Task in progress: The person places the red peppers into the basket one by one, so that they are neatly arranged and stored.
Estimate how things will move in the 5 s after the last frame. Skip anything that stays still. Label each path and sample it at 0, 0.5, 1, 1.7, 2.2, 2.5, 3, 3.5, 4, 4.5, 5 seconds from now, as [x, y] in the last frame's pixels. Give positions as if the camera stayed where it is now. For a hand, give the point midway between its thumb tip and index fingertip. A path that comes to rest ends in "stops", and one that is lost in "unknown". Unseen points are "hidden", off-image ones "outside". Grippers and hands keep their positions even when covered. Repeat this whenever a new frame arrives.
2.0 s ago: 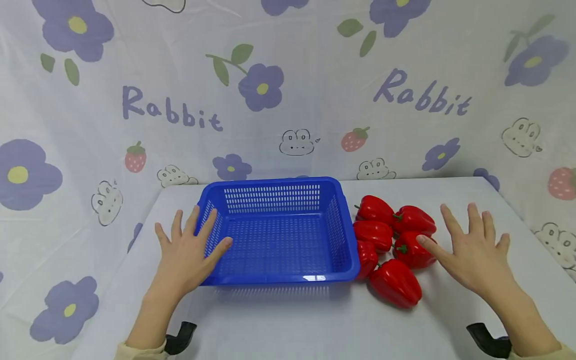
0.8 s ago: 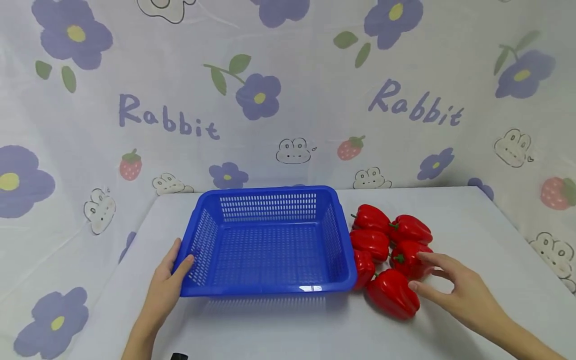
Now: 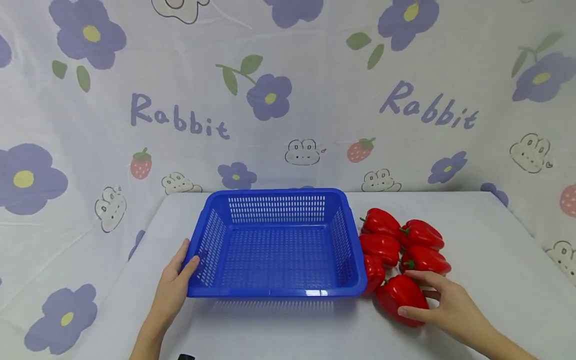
red bell pepper: [401, 300] [413, 299] [413, 275] [361, 228] [310, 197] [273, 188] [247, 204] [242, 213] [238, 219] [235, 222] [234, 223]
right hand: [396, 280] [405, 277] [411, 254] [366, 214] [321, 188] [286, 182] [260, 198] [256, 207] [252, 212] stops

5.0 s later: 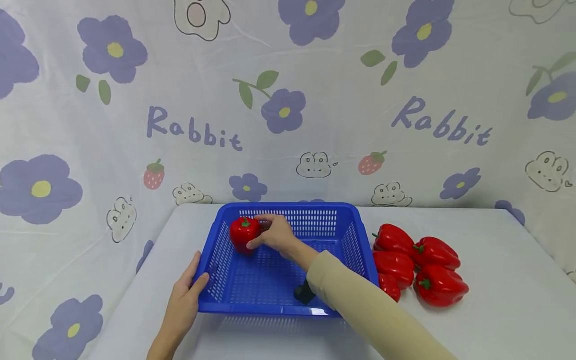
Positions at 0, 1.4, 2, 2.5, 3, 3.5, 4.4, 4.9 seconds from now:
right hand: [260, 226] [257, 226] [273, 208] [333, 218] [403, 240] [440, 262] [433, 272] [435, 271]

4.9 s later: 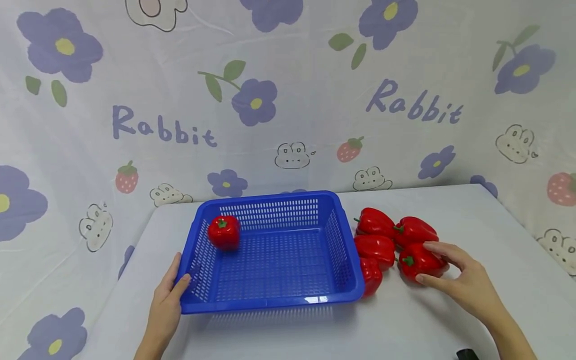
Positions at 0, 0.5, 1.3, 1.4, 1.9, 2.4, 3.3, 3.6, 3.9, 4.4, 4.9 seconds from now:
red bell pepper: [423, 262] [422, 263] [418, 265] [418, 265] [418, 265] [421, 265] [421, 255] [421, 254] [414, 250] [340, 252] [255, 260]
right hand: [413, 252] [413, 251] [409, 253] [409, 252] [409, 251] [413, 248] [419, 240] [418, 240] [409, 236] [344, 240] [270, 242]

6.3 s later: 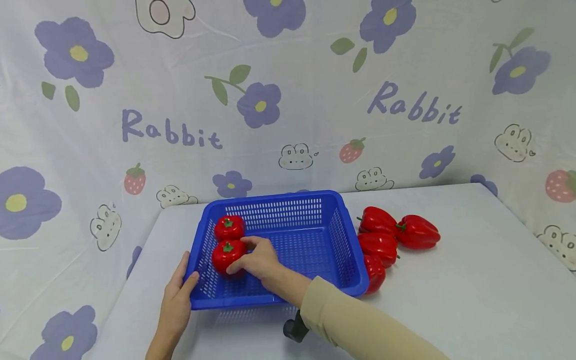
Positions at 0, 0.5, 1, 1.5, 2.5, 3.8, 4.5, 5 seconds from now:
right hand: [245, 247] [242, 250] [240, 255] [240, 254] [242, 251] [244, 250] [249, 249] [308, 221]

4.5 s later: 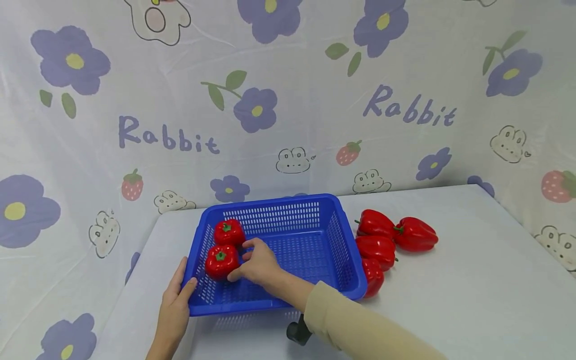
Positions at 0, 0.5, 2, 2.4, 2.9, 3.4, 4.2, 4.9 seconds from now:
right hand: [246, 253] [305, 225] [407, 226] [405, 229] [406, 228] [406, 227] [408, 227] [420, 214]

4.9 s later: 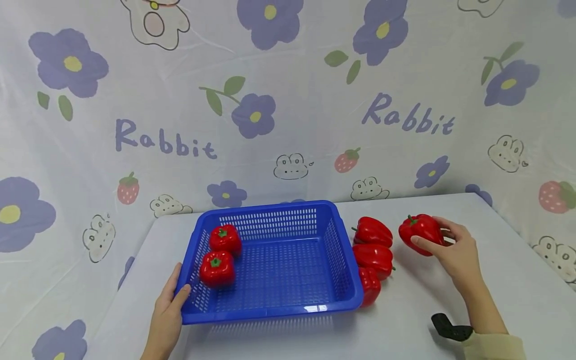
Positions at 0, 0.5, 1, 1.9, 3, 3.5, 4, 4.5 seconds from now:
red bell pepper: [420, 234] [413, 228] [400, 225] [367, 232] [273, 275] [224, 286] [218, 290] [218, 293]
right hand: [417, 222] [413, 215] [399, 213] [368, 221] [282, 260] [240, 273] [235, 275] [236, 280]

